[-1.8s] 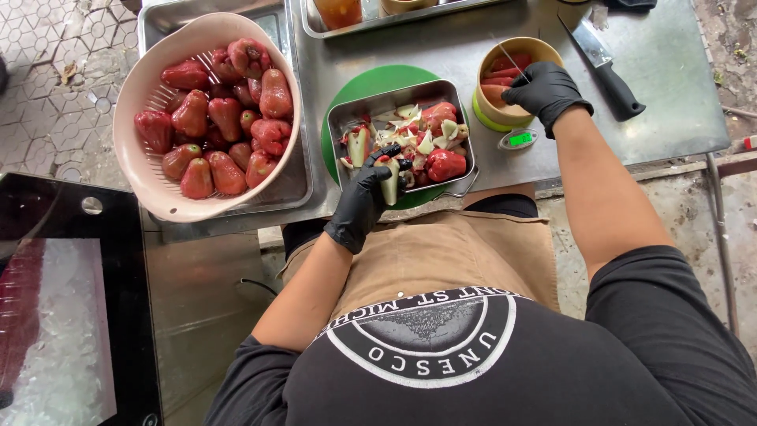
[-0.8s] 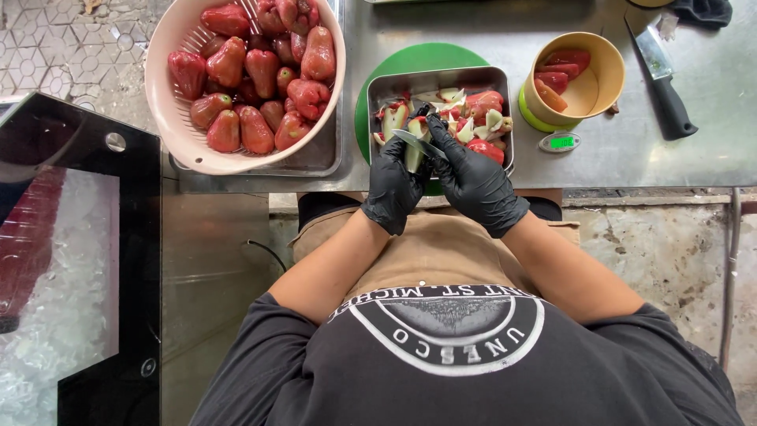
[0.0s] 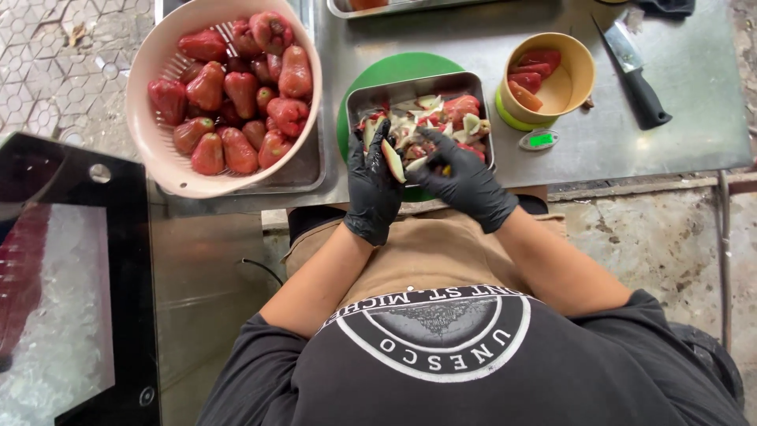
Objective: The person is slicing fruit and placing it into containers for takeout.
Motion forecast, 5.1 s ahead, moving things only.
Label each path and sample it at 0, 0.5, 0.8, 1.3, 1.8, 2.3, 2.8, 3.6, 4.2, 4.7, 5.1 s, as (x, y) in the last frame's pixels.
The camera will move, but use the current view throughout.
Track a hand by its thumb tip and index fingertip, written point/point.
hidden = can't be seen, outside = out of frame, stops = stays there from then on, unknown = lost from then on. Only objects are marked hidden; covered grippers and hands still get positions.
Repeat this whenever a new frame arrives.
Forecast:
yellow-handled paring knife: (435, 163) (581, 47) (564, 60) (571, 81) (493, 140) (476, 162) (435, 174) (449, 185) (449, 160) (454, 150) (422, 163)
rose apple wedge: (393, 161) (552, 76) (543, 87) (557, 84) stops
rose apple half, cut to a wedge: (371, 130) (371, 130) (371, 130) (371, 130) (376, 129) (380, 128) (400, 119) (424, 139) (419, 145) (416, 140) (408, 128)
rose apple wedge: hidden hidden hidden hidden hidden hidden hidden (441, 129) (453, 127) (456, 119) hidden
left hand: (365, 136)/(391, 116) (347, 136)/(381, 116) (355, 134)/(395, 122) (370, 132)/(381, 123) (382, 136)/(376, 97) (386, 150)/(382, 110) (372, 95)/(388, 85) (399, 107)/(421, 110) (423, 135)/(426, 108) (433, 137)/(438, 122) (389, 115)/(414, 109)
right hand: (417, 165)/(430, 120) (568, 74)/(570, 70) (555, 76)/(556, 65) (551, 88)/(558, 87) (477, 148)/(477, 127) (460, 169)/(459, 148) (435, 177)/(422, 139) (434, 156)/(446, 116) (450, 144)/(456, 105) (468, 133)/(446, 141) (424, 181)/(422, 139)

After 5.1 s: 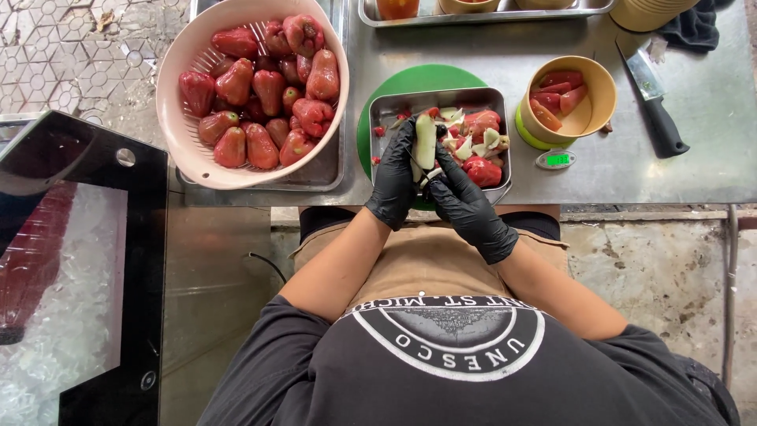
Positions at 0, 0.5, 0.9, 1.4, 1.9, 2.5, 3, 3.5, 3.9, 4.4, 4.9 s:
yellow-handled paring knife: (435, 175) (436, 176) (437, 165) (436, 151) (443, 130) (455, 147) (621, 79) (585, 112) (485, 148) (433, 167) (429, 172)
rose apple half, cut to a wedge: (425, 141) (409, 143) (419, 151) (422, 152) (428, 158) (436, 174) (610, 96) (578, 132) (584, 120) stops
rose apple wedge: hidden hidden hidden hidden hidden hidden (394, 163) (401, 161) (422, 154) (412, 135) (409, 137)
left hand: (406, 126)/(430, 122) (401, 128)/(416, 118) (405, 138)/(423, 128) (413, 139)/(429, 134) (415, 143)/(428, 140) (451, 181)/(448, 150) (392, 157)/(398, 134) (394, 144)/(408, 133) (410, 145)/(427, 133) (385, 120)/(407, 107) (387, 121)/(414, 110)
right hand: (435, 193)/(437, 151) (440, 189)/(438, 147) (446, 179)/(443, 140) (444, 163)/(447, 124) (448, 146)/(447, 121) (445, 169)/(443, 151) (618, 87)/(634, 78) (568, 127)/(579, 120) (488, 160)/(483, 130) (439, 177)/(436, 133) (434, 181)/(429, 139)

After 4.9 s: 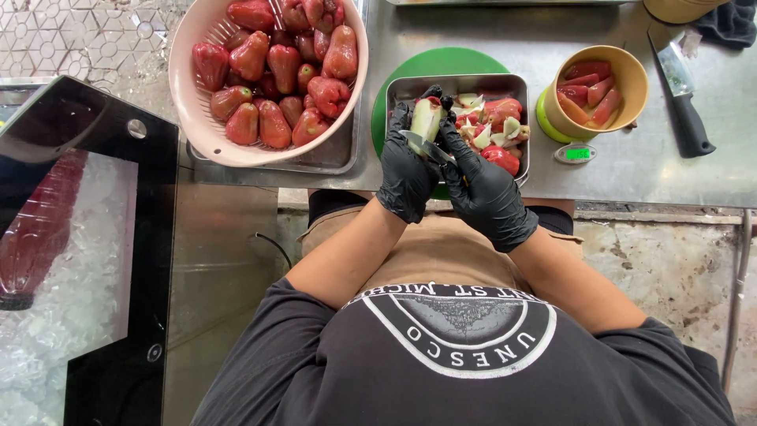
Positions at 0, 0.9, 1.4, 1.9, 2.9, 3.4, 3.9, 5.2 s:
yellow-handled paring knife: (445, 159) (443, 125) (476, 128) (487, 121) (605, 122) (605, 112) (605, 104) (498, 168)
rose apple wedge: (425, 123) (430, 141) (431, 140) (453, 147) (573, 86) (596, 111) (577, 129) (593, 123)
left hand: (403, 105)/(432, 95) (407, 123)/(428, 114) (413, 119)/(431, 119) (452, 156)/(454, 104) (426, 148)/(419, 149) (428, 158)/(417, 140) (426, 156)/(415, 142) (279, 111)/(272, 72)
right hand: (449, 169)/(447, 125) (450, 140)/(446, 104) (482, 116)/(474, 124) (467, 132)/(455, 133) (589, 91)/(590, 89) (611, 104)/(616, 100) (582, 125)/(590, 118) (485, 182)/(482, 149)

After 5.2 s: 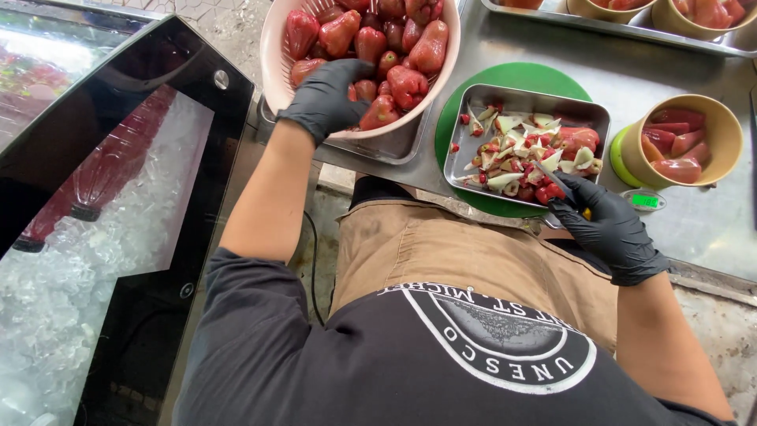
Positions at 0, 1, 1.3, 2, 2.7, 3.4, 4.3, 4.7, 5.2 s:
yellow-handled paring knife: (570, 199) (573, 222) (568, 221) (565, 218) (541, 156) (551, 189) (479, 174) (439, 181) (393, 188)
large red rose apple: (423, 6) (423, 6) (423, 6) outside (508, 121) (515, 139) (458, 135) (314, 216) (300, 248)
left hand: (367, 102)/(369, 64) (324, 54)/(339, 7) (344, 33)/outside (428, 5)/outside (505, 134)/(502, 90) (507, 167)/(506, 105) (459, 158)/(442, 110) (330, 210)/(305, 190) (309, 248)/(292, 231)
right hand: (553, 209)/(557, 177) (560, 237)/(564, 202) (555, 234)/(558, 201) (548, 224)/(547, 191) (544, 162)/(552, 116) (561, 167)/(553, 149) (474, 154)/(465, 138) (347, 236)/(327, 202) (329, 256)/(303, 228)

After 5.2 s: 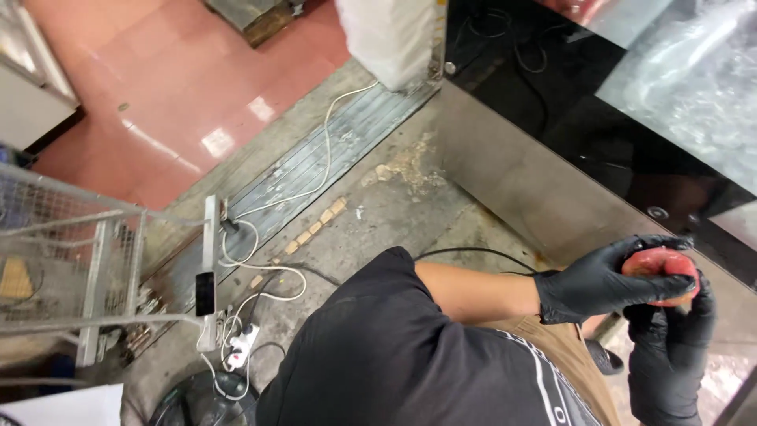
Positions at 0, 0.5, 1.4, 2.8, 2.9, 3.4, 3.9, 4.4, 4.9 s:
yellow-handled paring knife: outside (727, 339) outside hidden hidden outside outside outside outside
large red rose apple: (660, 276) (724, 352) outside outside outside outside outside outside outside
left hand: (669, 290)/(675, 264) (734, 369)/(755, 343) outside outside outside outside outside outside outside
right hand: (648, 307)/(684, 279) (698, 366)/(747, 352) outside outside outside outside outside outside outside

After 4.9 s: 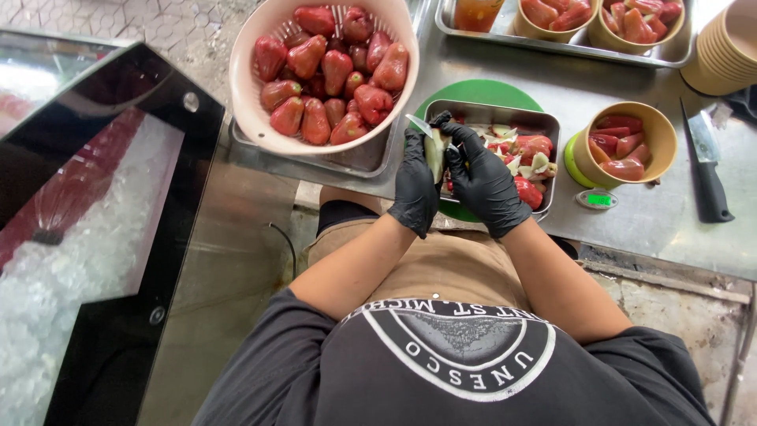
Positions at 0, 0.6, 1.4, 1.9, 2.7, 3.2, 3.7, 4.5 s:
yellow-handled paring knife: (440, 140) (525, 162) (607, 156) (659, 152) (438, 154) (493, 165) (470, 177) (468, 147)
large red rose apple: (434, 154) (451, 154) (554, 151) (631, 163) (634, 149) stops
rose apple wedge: (455, 153) (455, 153) (455, 153) (455, 153) (454, 144) (453, 138) (444, 134) (456, 155)
left hand: (417, 136)/(440, 124) (451, 129)/(474, 118) (491, 193)/(491, 119) (437, 192)/(450, 153) (401, 162)/(407, 140) (440, 137)/(452, 107) (426, 130)/(448, 117) (445, 145)/(461, 133)
right hand: (454, 155)/(452, 125) (533, 140)/(521, 145) (536, 165)/(538, 152) (629, 165)/(645, 159) (431, 171)/(432, 151) (478, 156)/(478, 156) (473, 189)/(475, 145) (476, 165)/(482, 121)

